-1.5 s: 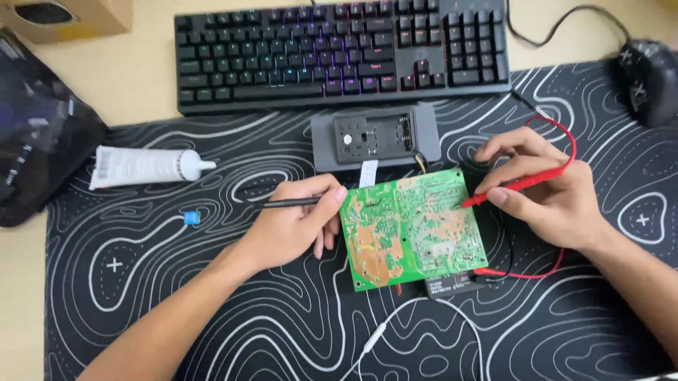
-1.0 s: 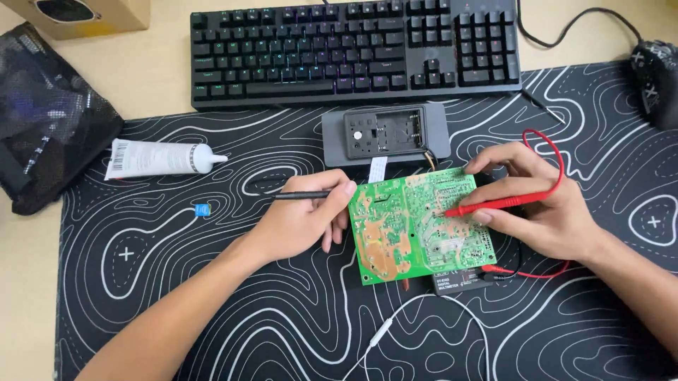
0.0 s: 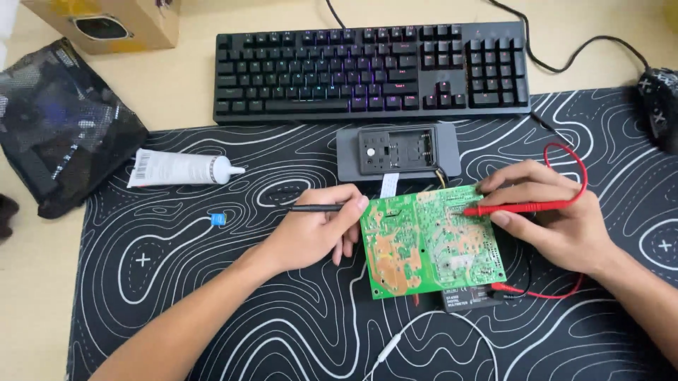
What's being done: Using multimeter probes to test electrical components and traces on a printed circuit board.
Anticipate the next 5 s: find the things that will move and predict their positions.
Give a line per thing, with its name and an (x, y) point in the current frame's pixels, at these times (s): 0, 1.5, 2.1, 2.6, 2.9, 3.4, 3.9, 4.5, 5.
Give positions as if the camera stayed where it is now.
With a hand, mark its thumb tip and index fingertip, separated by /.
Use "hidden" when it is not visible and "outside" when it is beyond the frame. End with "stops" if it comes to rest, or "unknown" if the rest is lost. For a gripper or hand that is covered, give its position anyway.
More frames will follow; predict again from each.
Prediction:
red multimeter probe: (516, 207) (518, 202) (524, 196) (512, 198) (526, 194) (521, 200) (517, 202) (526, 194) (524, 194)
right hand: (495, 212)/(482, 200) (499, 207)/(485, 196) (503, 201)/(492, 192) (493, 205)/(480, 194) (502, 200)/(495, 191) (497, 204)/(488, 193) (495, 205)/(488, 193) (502, 200)/(493, 190) (500, 201)/(492, 189)

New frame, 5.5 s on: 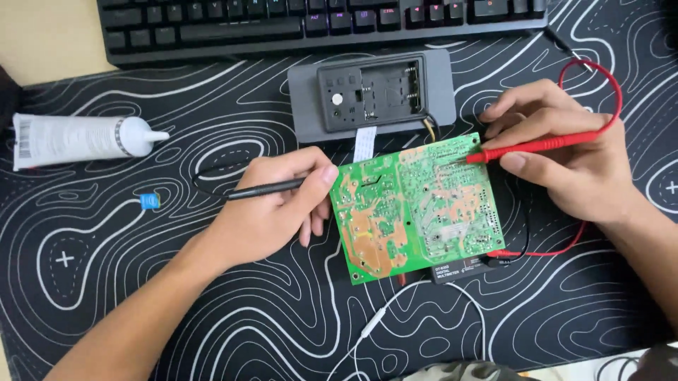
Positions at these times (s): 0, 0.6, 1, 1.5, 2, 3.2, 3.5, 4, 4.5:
red multimeter probe: (532, 147) (536, 148) (520, 162) (532, 153) (542, 147) (547, 148) (538, 152) stops
right hand: (501, 158)/(491, 145) (502, 160)/(495, 148) (491, 169)/(480, 152) (499, 165)/(489, 149) (505, 156)/(496, 150) (512, 158)/(500, 155) (508, 165)/(496, 163) stops

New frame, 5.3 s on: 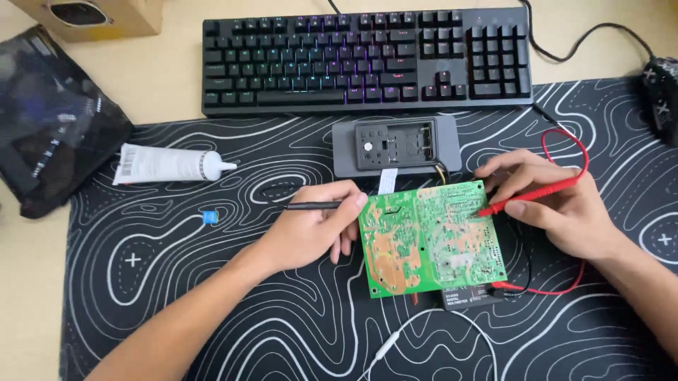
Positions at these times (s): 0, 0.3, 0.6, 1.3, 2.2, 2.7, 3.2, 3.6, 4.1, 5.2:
red multimeter probe: (528, 197) (531, 196) (535, 189) (536, 189) (531, 194) (534, 184) (534, 189) (534, 183) (528, 174) (520, 168)
right hand: (507, 206)/(492, 205) (509, 200)/(500, 196) (511, 193)/(503, 192) (510, 191)/(503, 197) (509, 188)/(504, 196) (519, 182)/(503, 194) (511, 189)/(499, 193) (513, 184)/(507, 196) (496, 191)/(494, 188) (504, 187)/(489, 184)

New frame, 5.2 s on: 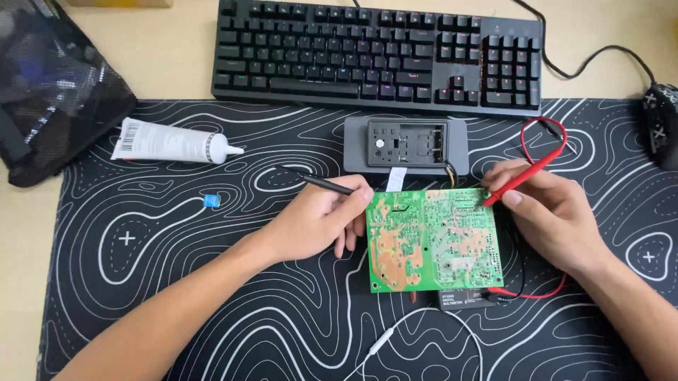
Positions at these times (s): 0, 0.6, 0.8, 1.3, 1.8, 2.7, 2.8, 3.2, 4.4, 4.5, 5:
red multimeter probe: (523, 177) (519, 186) (516, 186) (523, 184) (508, 163) (518, 175) (518, 175) (521, 174) (523, 192) (521, 214) (535, 230)
right hand: (506, 194)/(492, 190) (501, 202)/(489, 192) (499, 202)/(494, 190) (509, 197)/(497, 188) (493, 176)/(482, 184) (496, 190)/(491, 184) (498, 190)/(491, 184) (499, 189)/(490, 182) (494, 209)/(489, 202) (491, 226)/(489, 220) (494, 216)/(506, 229)

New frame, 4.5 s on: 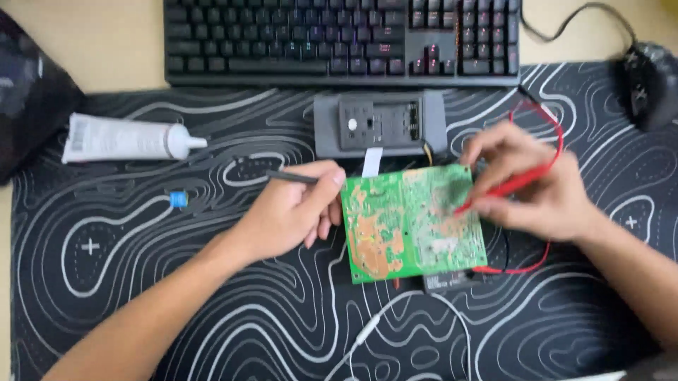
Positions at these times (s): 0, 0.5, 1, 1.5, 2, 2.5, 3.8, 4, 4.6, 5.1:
red multimeter probe: (504, 188) (519, 204) (506, 192) (516, 188) (498, 186) (500, 186) (524, 174) (529, 174) (520, 175) (508, 177)
right hand: (474, 203)/(471, 197) (476, 193)/(489, 204) (472, 178)/(475, 191) (479, 167)/(486, 187) (461, 178)/(468, 183) (460, 187)/(452, 171) (478, 182)/(470, 176) (484, 182)/(473, 173) (474, 180)/(468, 171) (465, 184)/(457, 170)

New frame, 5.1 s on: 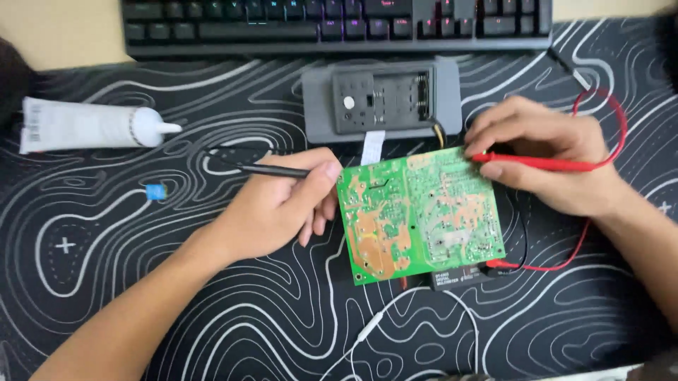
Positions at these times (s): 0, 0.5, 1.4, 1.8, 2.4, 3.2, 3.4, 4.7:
red multimeter probe: (533, 162) (521, 167) (534, 179) (538, 185) (546, 173) (542, 175) (539, 177) (536, 183)
right hand: (480, 170)/(471, 154) (476, 174)/(463, 155) (486, 202)/(470, 191) (488, 201)/(471, 197) (491, 191)/(475, 191) (486, 193)/(470, 186) (482, 192)/(469, 183) (476, 193)/(474, 172)

